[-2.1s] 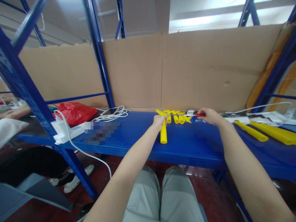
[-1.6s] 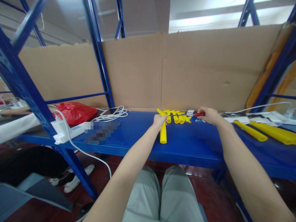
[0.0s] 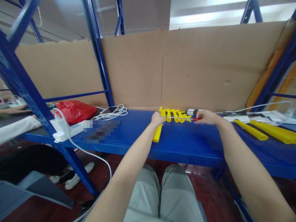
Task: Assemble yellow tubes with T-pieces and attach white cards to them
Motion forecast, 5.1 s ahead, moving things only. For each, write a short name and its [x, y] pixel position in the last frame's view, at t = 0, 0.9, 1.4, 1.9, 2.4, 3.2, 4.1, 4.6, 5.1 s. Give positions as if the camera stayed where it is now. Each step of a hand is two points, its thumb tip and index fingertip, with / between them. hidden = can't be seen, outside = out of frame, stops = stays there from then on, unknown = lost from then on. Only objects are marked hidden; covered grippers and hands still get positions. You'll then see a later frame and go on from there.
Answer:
right hand: [192, 123]/[198, 120] [188, 121]/[194, 123] [185, 124]/[192, 122] [187, 126]/[191, 122] [186, 126]/[191, 125] [184, 126]/[191, 127] [184, 127]/[191, 127] [183, 127]/[189, 124] [184, 127]/[189, 124]

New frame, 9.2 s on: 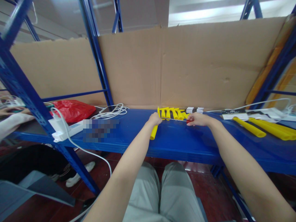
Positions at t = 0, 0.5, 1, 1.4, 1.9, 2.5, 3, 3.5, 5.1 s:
yellow tube handle with T-shaped head: [155, 126] [156, 125] [156, 126] [156, 124] [165, 114] [169, 120] [170, 120] stops
red-handled screwdriver: [186, 121] [186, 120] [187, 120] [191, 121] [192, 122] stops
left hand: [160, 121]/[160, 119] [160, 121]/[160, 118] [160, 120]/[159, 118] [161, 119]/[160, 116] [165, 116]/[170, 109] [171, 121]/[184, 116] [172, 121]/[185, 116] [172, 122]/[183, 118] [174, 123]/[183, 119]
right hand: [185, 126]/[188, 123] [185, 125]/[189, 122] [186, 124]/[189, 121] [194, 124]/[194, 123] [196, 124]/[195, 124] [196, 120]/[196, 124] [194, 119]/[193, 119] [200, 116]/[197, 116] [193, 118]/[194, 119]

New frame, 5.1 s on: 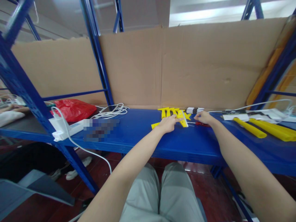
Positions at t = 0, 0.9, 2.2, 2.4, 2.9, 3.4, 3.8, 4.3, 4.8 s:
yellow tube handle with T-shaped head: [171, 122] [169, 120] [170, 119] [170, 120] [168, 117] [171, 123] stops
left hand: [174, 123]/[183, 119] [172, 120]/[179, 115] [172, 120]/[180, 114] [171, 121]/[180, 116] [172, 114]/[174, 103] [176, 118]/[174, 108] [178, 121]/[177, 111] stops
right hand: [193, 118]/[194, 119] [180, 117]/[180, 119] [180, 116]/[181, 111] [181, 117]/[180, 112] [213, 115]/[213, 114] [207, 118]/[207, 119] [203, 119]/[204, 120] [203, 119]/[204, 119] [197, 114]/[197, 115]

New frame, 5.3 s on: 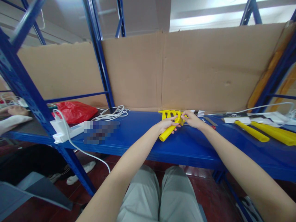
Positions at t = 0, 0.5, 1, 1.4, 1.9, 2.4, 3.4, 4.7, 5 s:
yellow tube handle with T-shaped head: [173, 127] [172, 127] [173, 127] [173, 127] [174, 126] [171, 122] [154, 118] [154, 123] [154, 123]
red-handled screwdriver: [194, 126] [194, 126] [194, 126] [194, 126] [194, 126] [194, 126] hidden [185, 117] [185, 117]
left hand: [178, 124]/[177, 115] [178, 125]/[178, 116] [179, 124]/[180, 115] [179, 124]/[181, 115] [180, 123]/[181, 114] [175, 118]/[174, 109] [157, 113]/[155, 106] [158, 120]/[156, 112] [158, 119]/[157, 112]
right hand: [180, 116]/[183, 118] [180, 116]/[183, 118] [180, 114]/[181, 116] [181, 115]/[183, 117] [181, 113]/[182, 115] [191, 117]/[192, 117] unknown

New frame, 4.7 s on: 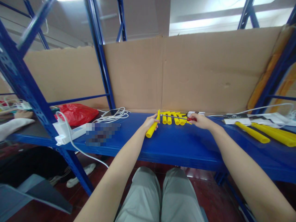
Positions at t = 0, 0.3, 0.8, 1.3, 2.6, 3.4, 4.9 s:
right hand: [189, 121]/[190, 121] [189, 121]/[190, 121] [190, 121]/[190, 121] [190, 121]/[190, 121] [186, 121]/[188, 123] [183, 126]/[189, 124] [182, 126]/[188, 125]

